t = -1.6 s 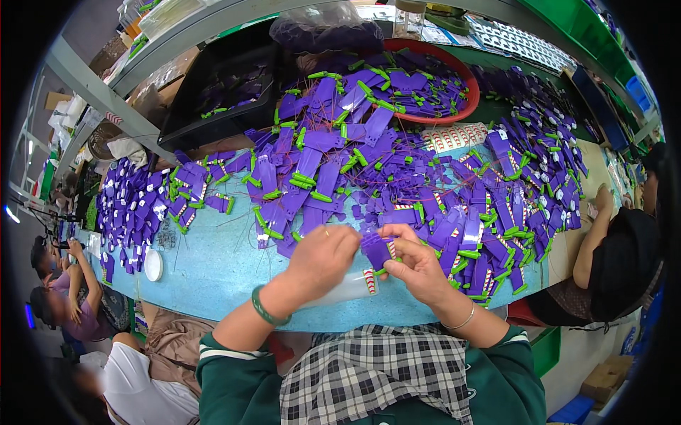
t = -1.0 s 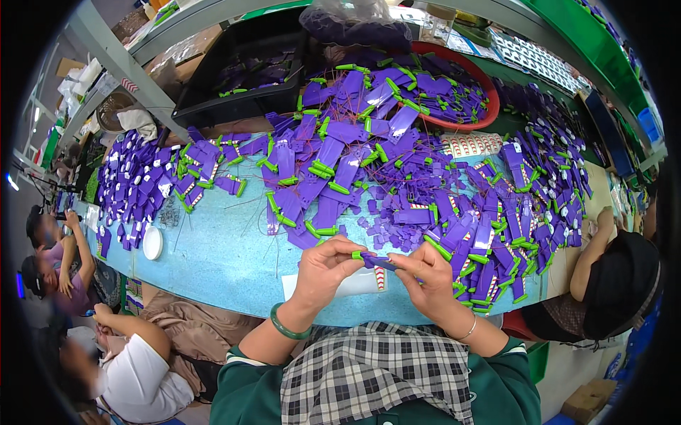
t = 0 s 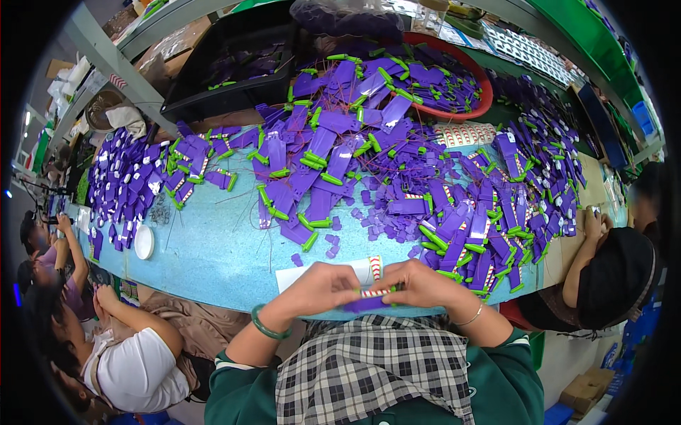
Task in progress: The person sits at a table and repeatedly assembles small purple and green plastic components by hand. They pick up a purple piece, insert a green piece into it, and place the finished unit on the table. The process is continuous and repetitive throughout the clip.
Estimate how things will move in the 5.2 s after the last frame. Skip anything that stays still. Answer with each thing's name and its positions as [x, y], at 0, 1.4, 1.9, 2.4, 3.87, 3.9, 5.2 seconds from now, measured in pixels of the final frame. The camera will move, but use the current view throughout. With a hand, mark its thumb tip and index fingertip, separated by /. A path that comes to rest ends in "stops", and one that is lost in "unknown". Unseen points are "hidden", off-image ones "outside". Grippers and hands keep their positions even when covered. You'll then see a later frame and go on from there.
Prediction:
purple plastic wing with green tip: [367, 302] [290, 241] [370, 269] [375, 274] hidden hidden hidden
red-and-white striped sticker: [376, 268] [376, 268] hidden hidden [368, 262] [367, 258] [369, 255]
left hand: [359, 290]/[357, 283] [293, 235]/[301, 228] [380, 273]/[375, 269] [388, 276]/[385, 277] [366, 271]/[363, 269] [363, 268]/[362, 267] [366, 271]/[368, 246]
right hand: [383, 300]/[368, 288] [393, 238]/[395, 231] [383, 261]/[387, 254] [381, 263]/[385, 260] [377, 261]/[379, 249] [378, 258]/[380, 245] [367, 264]/[374, 261]

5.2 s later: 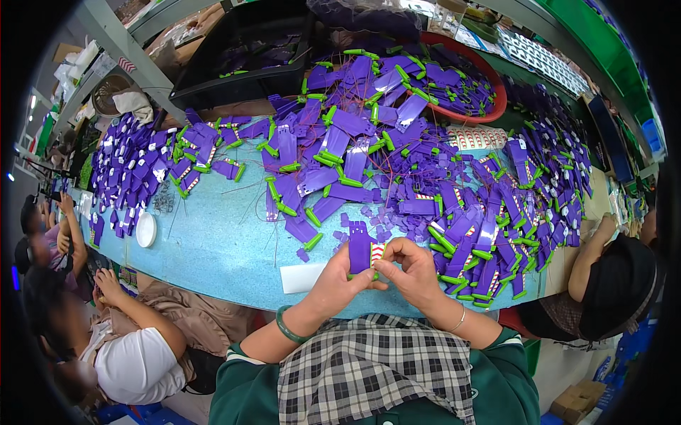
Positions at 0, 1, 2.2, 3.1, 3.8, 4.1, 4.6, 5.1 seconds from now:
purple plastic wing with green tip: [360, 251] [381, 273] [379, 283] [409, 240] [391, 272] [366, 284] [308, 249] [335, 240]
red-and-white striped sticker: [377, 254] [366, 284] [387, 271] [420, 240] [395, 267] [366, 277] hidden hidden
left hand: [374, 271]/[377, 245] [380, 266]/[388, 288] [365, 281]/[369, 282] [360, 182]/[358, 177] [370, 273]/[373, 261] [374, 291]/[370, 284] [318, 251]/[316, 245] [338, 238]/[344, 237]
right hand: [375, 263]/[382, 260] [370, 273]/[364, 264] [388, 292]/[391, 307] [413, 253]/[408, 231] [405, 277]/[388, 256] [391, 297]/[376, 265] [394, 240]/[400, 235] [392, 246]/[390, 238]

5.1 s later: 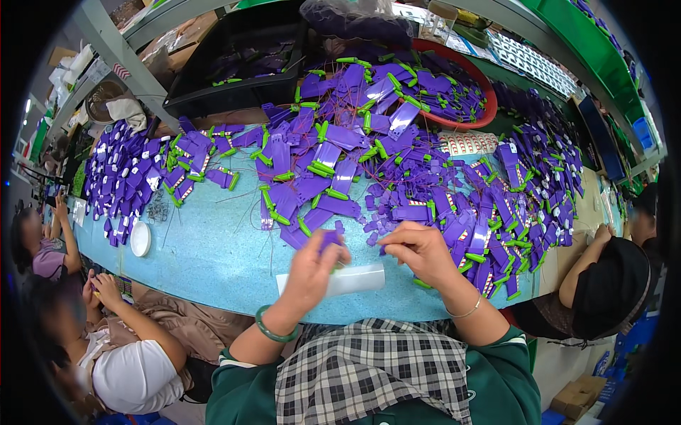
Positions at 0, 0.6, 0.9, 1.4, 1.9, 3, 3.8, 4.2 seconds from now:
purple plastic wing with green tip: [331, 246] [373, 272] [376, 278] [490, 205] hidden hidden hidden hidden
purple plastic wing with green tip: hidden hidden hidden hidden [209, 189] [314, 207] [355, 245] [341, 262]
strip of red-and-white striped stickers: hidden hidden hidden hidden hidden hidden [408, 221] [383, 271]
left hand: [334, 245]/[339, 243] [382, 278]/[374, 272] [385, 281]/[381, 283] [336, 215]/[343, 200] [210, 184]/[219, 167] [317, 212]/[322, 210] [361, 246]/[371, 242] [364, 265]/[361, 264]
right hand: [387, 251]/[385, 244] [384, 266]/[390, 261] [382, 270]/[389, 267] [478, 217]/[483, 202] [376, 294]/[371, 277] [506, 203]/[498, 192] [441, 231]/[439, 216] [388, 283]/[394, 263]

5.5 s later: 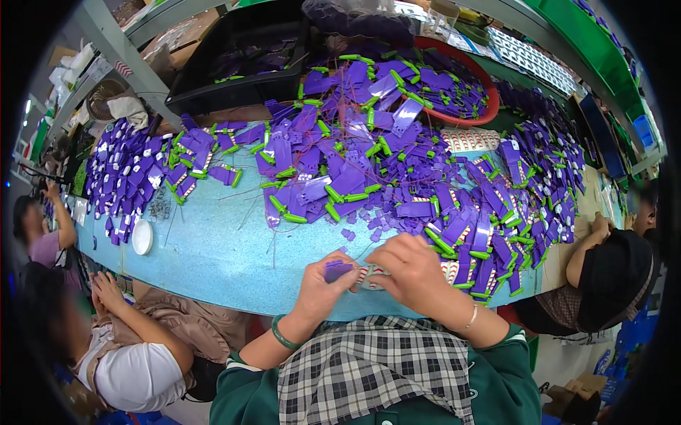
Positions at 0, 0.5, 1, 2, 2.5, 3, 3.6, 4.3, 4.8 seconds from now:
purple plastic wing with green tip: [337, 272] [329, 267] [340, 261] [357, 251] [364, 260] [379, 278] [371, 276] [388, 268] [417, 242]
strip of red-and-white striped stickers: [371, 277] [350, 281] [397, 277] stops
red-and-white striped sticker: [361, 276] [364, 268] [367, 260] [373, 259] [379, 264] [366, 287] [380, 275] [398, 260] [428, 242]
left hand: [355, 272]/[356, 273] [337, 269]/[337, 265] [361, 268]/[362, 265] [361, 270]/[365, 238] [376, 275]/[380, 259] [380, 268]/[387, 297] [364, 285]/[364, 288] [376, 268]/[381, 263] [387, 165]/[380, 157]
right hand: [378, 275]/[381, 264] [363, 287]/[367, 282] [381, 255]/[384, 243] [371, 267]/[380, 263] [376, 266]/[390, 268] [370, 273]/[364, 268] [376, 258]/[384, 268] [408, 263]/[409, 263] [422, 252]/[419, 230]

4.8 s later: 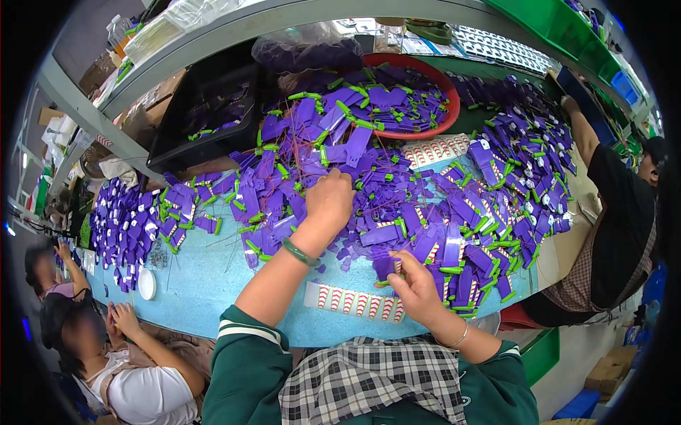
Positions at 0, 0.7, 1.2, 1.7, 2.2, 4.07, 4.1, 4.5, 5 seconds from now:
purple plastic wing with green tip: [385, 266] [358, 270] [362, 307] [334, 311] [226, 278] hidden hidden hidden hidden
purple plastic wing with green tip: hidden hidden hidden hidden hidden [228, 259] [229, 262] [304, 285] [310, 287]
strip of red-and-white striped stickers: [359, 304] [359, 304] [359, 304] [359, 304] [359, 304] [326, 298] [326, 298] [336, 309] [356, 307]
red-and-white striped sticker: [397, 265] [378, 285] [365, 299] [345, 304] [235, 277] hidden hidden hidden hidden
red-and-white striped sticker: [322, 296] [322, 296] [322, 296] [322, 296] [322, 296] [327, 295] [328, 295] [325, 303] [332, 285]
left hand: [352, 194]/[344, 186] [343, 274]/[352, 260] [348, 305]/[352, 293] [343, 316]/[335, 311] [222, 270]/[230, 265] [256, 250]/[253, 237] [254, 258]/[251, 243] [314, 291]/[319, 284] [326, 291]/[330, 288]
right hand: [391, 274]/[386, 254] [380, 278]/[365, 260] [371, 312]/[354, 290] [352, 310]/[346, 297] [354, 267]/[356, 265] [336, 294]/[335, 284] [336, 295]/[334, 285] [334, 298]/[332, 292] [334, 293]/[335, 281]

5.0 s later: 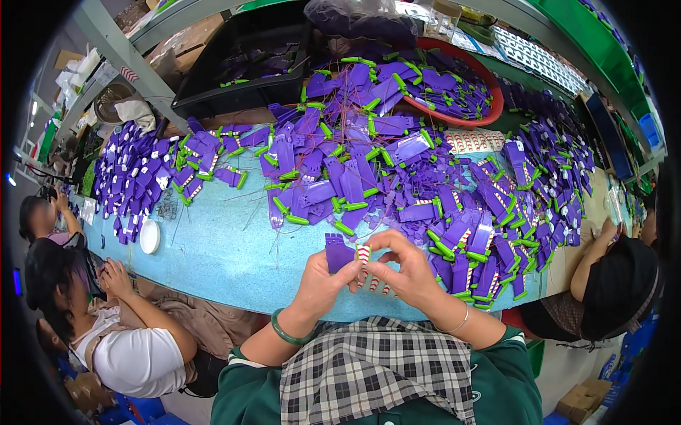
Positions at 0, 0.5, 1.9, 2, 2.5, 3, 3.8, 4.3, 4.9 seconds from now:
purple plastic wing with green tip: [339, 256] [355, 247] [375, 285] [374, 290] [372, 284] [375, 290] [417, 242] [401, 229] [369, 265]
red-and-white striped sticker: [363, 257] [371, 255] [365, 289] [375, 293] [380, 284] [384, 275] [428, 242] [417, 232] [377, 261]
left hand: [357, 262]/[360, 260] [358, 263]/[363, 235] [381, 273]/[382, 299] [377, 278]/[380, 284] [359, 283]/[363, 291] [360, 285]/[366, 286] [380, 184]/[371, 181] [377, 227]/[379, 211] [380, 275]/[382, 264]
right hand: [367, 265]/[368, 253] [369, 266]/[372, 262] [371, 271]/[361, 274] [383, 258]/[364, 260] [373, 263]/[380, 272] [375, 288]/[381, 311] [422, 254]/[416, 233] [414, 246]/[413, 217] [388, 287]/[377, 256]

